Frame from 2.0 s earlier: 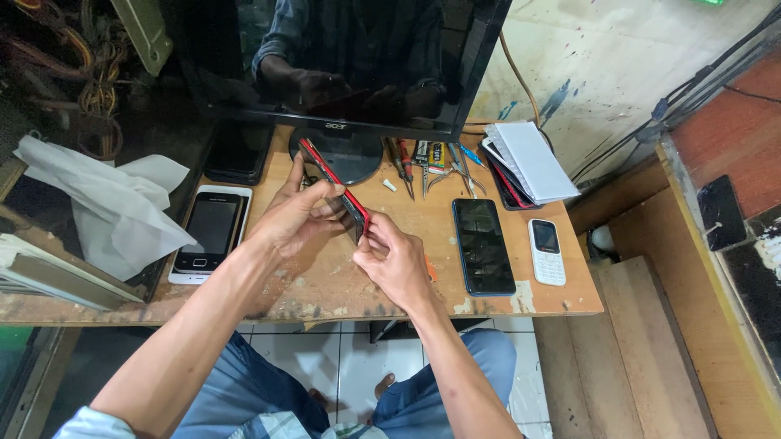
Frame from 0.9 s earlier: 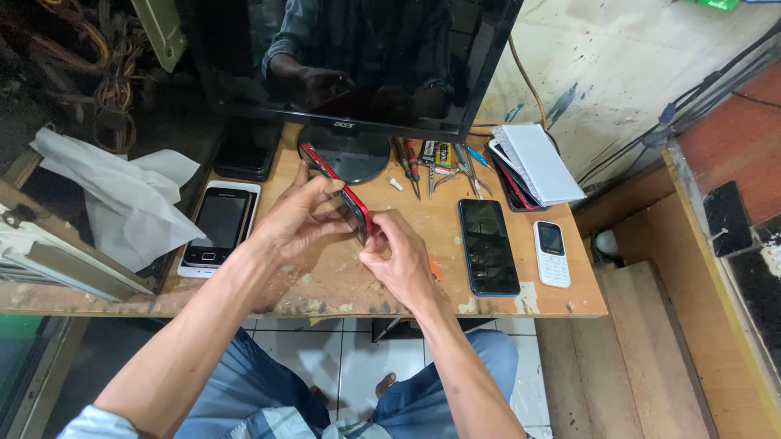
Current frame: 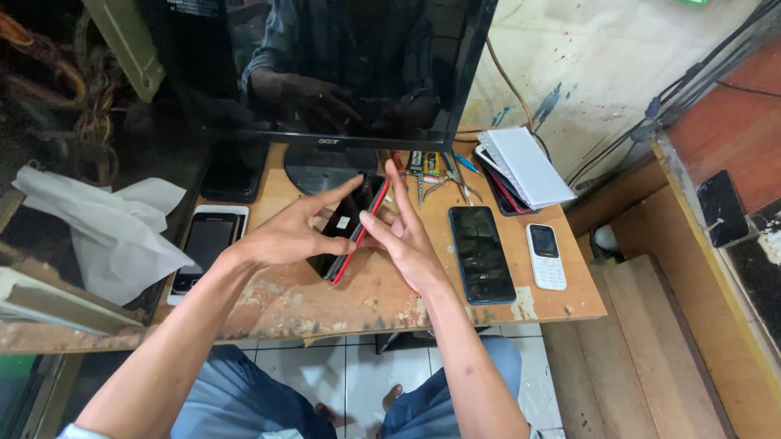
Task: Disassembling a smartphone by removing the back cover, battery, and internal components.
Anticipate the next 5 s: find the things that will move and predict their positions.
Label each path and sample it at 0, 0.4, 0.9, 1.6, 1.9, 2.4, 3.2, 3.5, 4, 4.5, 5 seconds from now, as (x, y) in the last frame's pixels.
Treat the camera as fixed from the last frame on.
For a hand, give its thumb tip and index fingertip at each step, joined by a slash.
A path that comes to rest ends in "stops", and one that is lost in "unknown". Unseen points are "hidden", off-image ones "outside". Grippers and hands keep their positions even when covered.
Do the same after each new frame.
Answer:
smartphone body with black screen and battery: (345, 226) (343, 231) (352, 222) (356, 233) (357, 236) (357, 234) (327, 229) (320, 227) (313, 226) (312, 231) (363, 258)
red phone back cover: (362, 229) (358, 236) (360, 234) (361, 248) (365, 250) (369, 253) (357, 254) (363, 254) (372, 247) (388, 239) (397, 209)
left hand: (357, 247)/(360, 177) (350, 255)/(357, 193) (339, 269)/(358, 190) (332, 274)/(365, 199) (329, 272)/(373, 204) (334, 262)/(367, 208) (339, 217)/(353, 212) (321, 207)/(334, 220) (304, 202)/(333, 210) (297, 201)/(335, 209) (353, 221)/(384, 226)
right hand: (363, 212)/(392, 157) (362, 223)/(381, 166) (388, 227)/(383, 196) (395, 242)/(381, 225) (397, 232)/(387, 210) (395, 225)/(384, 203) (390, 208)/(379, 200) (389, 205)/(379, 202) (376, 196)/(370, 196) (387, 191)/(385, 184) (402, 157)/(404, 146)

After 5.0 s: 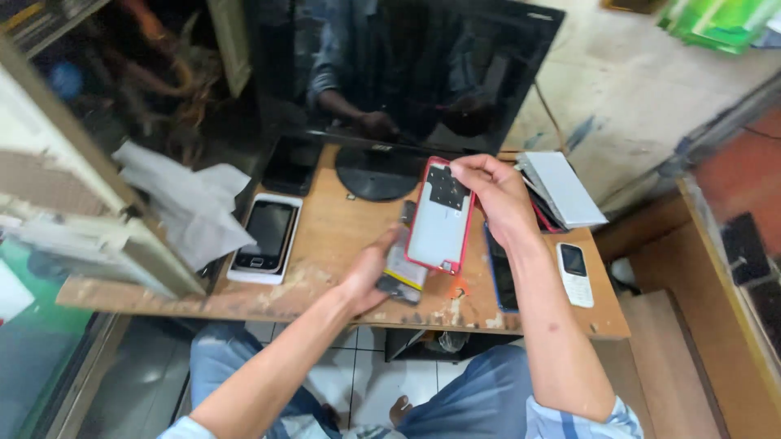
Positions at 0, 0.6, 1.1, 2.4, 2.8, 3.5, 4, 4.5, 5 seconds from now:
smartphone body with black screen and battery: (404, 259) (415, 264) (418, 255) (402, 236) (404, 236) (400, 233) (398, 230) (400, 224) (392, 217)
red phone back cover: (442, 216) (329, 231) (326, 250) (469, 262) (473, 265) (499, 264) (496, 262) (501, 258) (501, 258)
left hand: (399, 223)/(425, 232) (403, 237)/(426, 251) (407, 244)/(425, 255) (393, 209)/(423, 217) (395, 211)/(424, 219) (387, 205)/(420, 215) (388, 201)/(418, 210) (389, 205)/(400, 200) (370, 193)/(408, 195)
right hand: (453, 168)/(454, 159) (335, 184)/(335, 178) (327, 203)/(330, 199) (467, 213)/(467, 208) (473, 214)/(471, 212) (497, 215)/(494, 214) (485, 210)/(480, 200) (401, 254)/(413, 216) (402, 259)/(420, 221)

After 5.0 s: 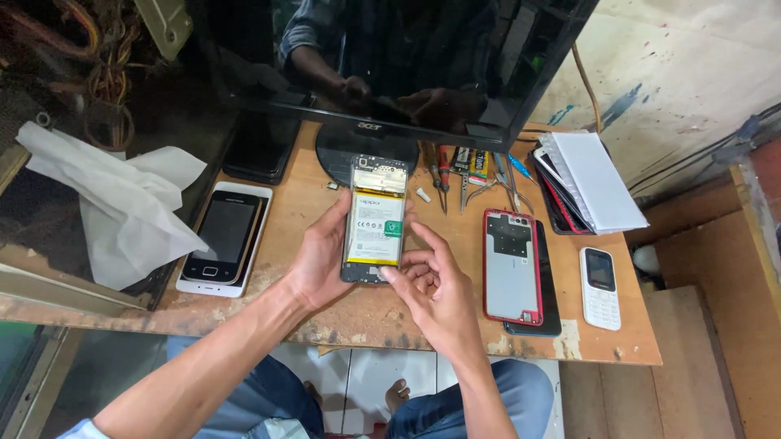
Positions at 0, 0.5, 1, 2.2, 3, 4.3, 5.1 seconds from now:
smartphone body with black screen and battery: (376, 221) (371, 224) (374, 229) (400, 230) (399, 233) (404, 232) (372, 219)
left hand: (347, 192)/(398, 191) (358, 202)/(356, 178) (397, 232)/(368, 180) (372, 210)/(409, 218) (397, 255)/(397, 195) (405, 244)/(394, 194) (363, 218)/(375, 187)
right hand: (387, 275)/(412, 225) (392, 294)/(387, 252) (383, 302)/(380, 259) (432, 208)/(433, 186) (398, 231)/(422, 174) (405, 211)/(410, 177) (364, 265)/(390, 204)

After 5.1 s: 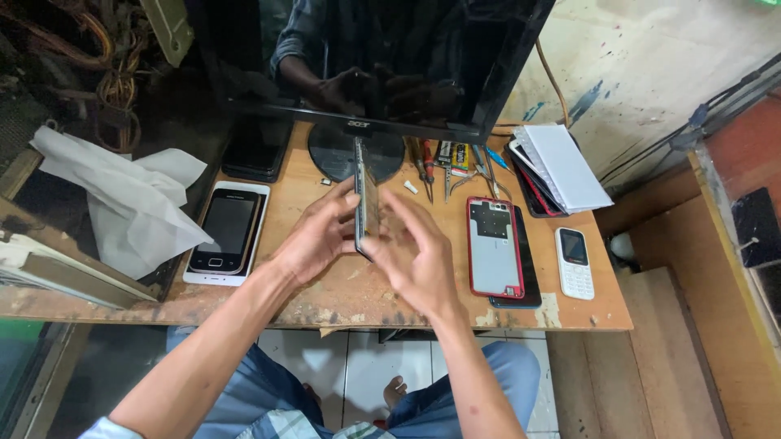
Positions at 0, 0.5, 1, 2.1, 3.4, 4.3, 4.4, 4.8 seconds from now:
smartphone body with black screen and battery: (365, 201) (367, 202) (370, 221) (373, 224) stops
left hand: (357, 199)/(366, 176) (352, 190)/(373, 195) (361, 212)/(356, 187) (362, 219)/(352, 191) (354, 210)/(352, 187) (358, 211)/(351, 184) (361, 211)/(353, 184) (358, 214)/(353, 191)
right hand: (360, 240)/(380, 187) (387, 228)/(406, 193) (393, 229)/(395, 201) (387, 235)/(396, 202) (400, 222)/(398, 206) (397, 221)/(412, 181) (397, 209)/(401, 177) (407, 219)/(395, 187)

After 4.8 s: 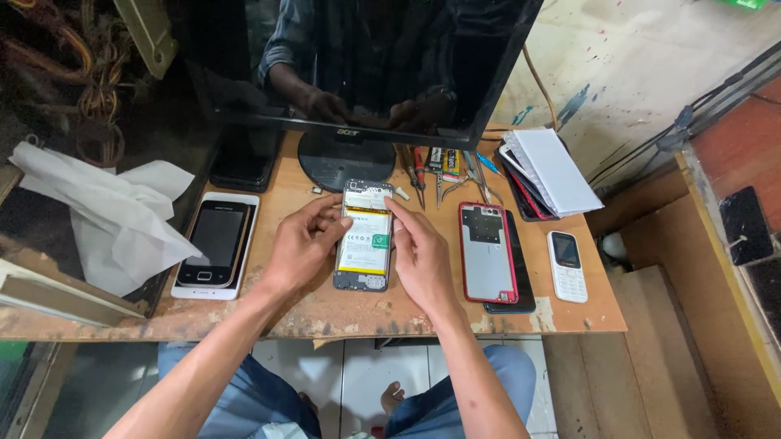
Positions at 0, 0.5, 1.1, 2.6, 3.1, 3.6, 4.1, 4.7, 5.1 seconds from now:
grey precision screwdriver: (412, 176) (412, 176) (412, 176) (412, 176) (412, 176) (400, 177) (397, 191) (421, 224) (406, 219)
left hand: (350, 223)/(343, 200) (351, 226)/(345, 205) (354, 230)/(343, 205) (360, 241)/(360, 214) (359, 234)/(360, 215) (359, 235)/(358, 217) (360, 235)/(358, 218) (368, 253)/(382, 239) (357, 265)/(377, 258)
right hand: (399, 228)/(386, 196) (369, 284)/(364, 258) (419, 227)/(441, 180) (418, 176)/(424, 176) (412, 176)/(419, 176) (395, 180)/(402, 186) (399, 213)/(402, 220) (404, 253)/(403, 242) (396, 251)/(397, 230)

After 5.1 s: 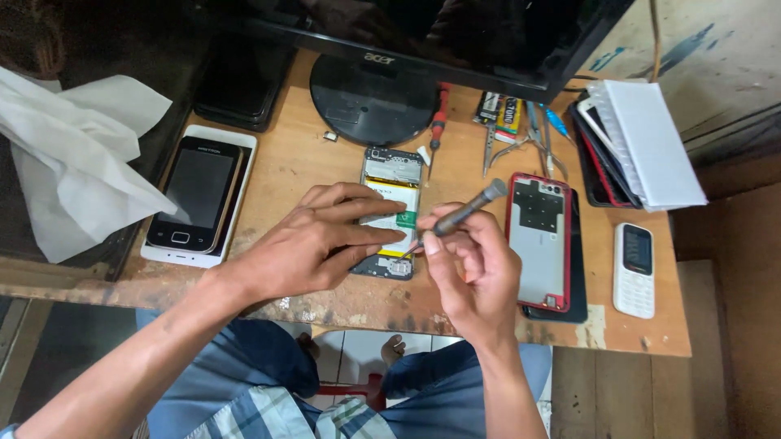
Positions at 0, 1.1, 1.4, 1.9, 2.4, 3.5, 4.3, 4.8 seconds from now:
grey precision screwdriver: (458, 217) (462, 170) (438, 209) (451, 200) (480, 129) (465, 133) (452, 147) (457, 143)
left hand: (373, 248)/(399, 241) (368, 212)/(389, 190) (374, 234)/(392, 224) (378, 271)/(394, 249) (384, 261)/(402, 230) (394, 244)/(395, 191) (402, 178)/(411, 169) (419, 190)/(435, 189)
right hand: (427, 240)/(432, 209) (430, 209)/(443, 175) (416, 243)/(418, 217) (424, 229)/(431, 202) (452, 161)/(467, 135) (440, 169)/(455, 140) (436, 176)/(435, 156) (440, 147)/(464, 108)

